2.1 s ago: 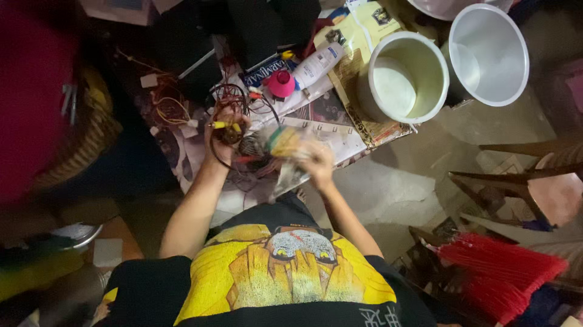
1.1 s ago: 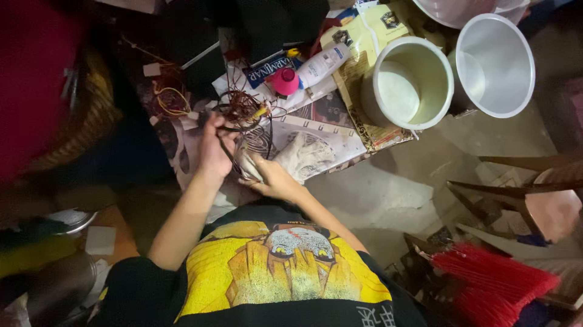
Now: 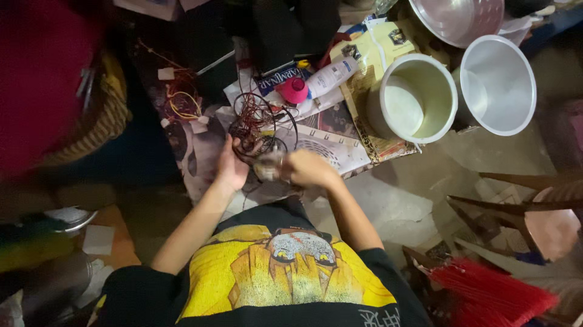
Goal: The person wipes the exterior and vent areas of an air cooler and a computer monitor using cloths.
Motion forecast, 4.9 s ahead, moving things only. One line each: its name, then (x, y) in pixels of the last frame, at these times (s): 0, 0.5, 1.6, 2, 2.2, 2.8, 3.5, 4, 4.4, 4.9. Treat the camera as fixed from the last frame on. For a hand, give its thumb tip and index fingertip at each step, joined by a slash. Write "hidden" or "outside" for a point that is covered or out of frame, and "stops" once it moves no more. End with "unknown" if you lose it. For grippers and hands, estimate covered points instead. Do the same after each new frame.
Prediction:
off-white cloth with colored print: (271, 166) (273, 155) (344, 244) outside outside outside outside outside outside outside
left hand: (229, 136)/(244, 138) (244, 145)/(258, 141) (306, 199)/(310, 161) outside outside outside outside outside outside outside
right hand: (279, 168)/(268, 155) (275, 174)/(259, 160) (353, 255)/(356, 243) outside outside outside outside outside outside outside

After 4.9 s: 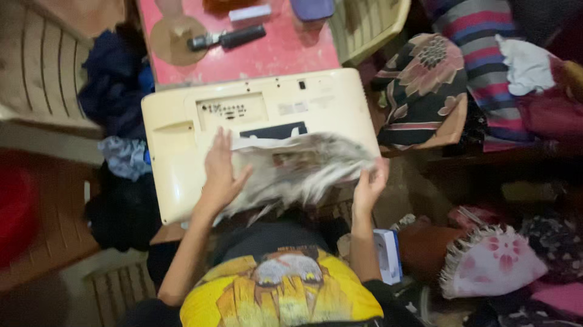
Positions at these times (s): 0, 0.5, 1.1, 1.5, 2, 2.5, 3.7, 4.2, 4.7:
off-white cloth with colored print: (296, 171) (309, 156) (242, 164) (328, 152) (320, 111) (211, 154) (278, 153) (272, 158) (308, 149)
left hand: (248, 168)/(222, 135) (257, 213)/(234, 189) (246, 208)/(234, 198) (252, 195)/(236, 186) (253, 201)/(235, 179) (248, 208)/(237, 191) (246, 213)/(236, 191) (242, 213)/(237, 194) (236, 217)/(236, 198)
right hand: (357, 168)/(369, 156) (300, 168)/(310, 152) (260, 192)/(241, 186) (345, 170)/(339, 158) (297, 120)/(305, 108) (234, 187)/(217, 184) (266, 193)/(258, 182) (287, 196)/(278, 178) (310, 169)/(314, 161)

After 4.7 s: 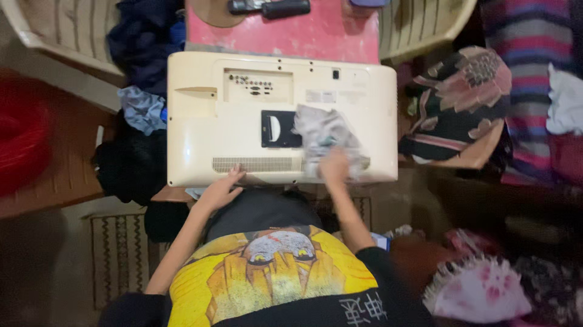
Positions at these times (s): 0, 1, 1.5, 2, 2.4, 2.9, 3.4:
off-white cloth with colored print: (325, 138) (324, 145) (325, 146) (323, 144) (341, 139) (319, 119) (283, 134)
left hand: (239, 191)/(242, 172) (251, 174)/(252, 166) (498, 292)/(491, 287) (542, 222)/(542, 232) (353, 171)/(356, 165) (279, 175)/(282, 170) (234, 172)/(218, 149)
right hand: (322, 159)/(328, 151) (336, 159)/(344, 149) (334, 163)/(340, 150) (334, 164)/(338, 151) (361, 147)/(362, 137) (323, 126)/(323, 120) (302, 143)/(301, 129)

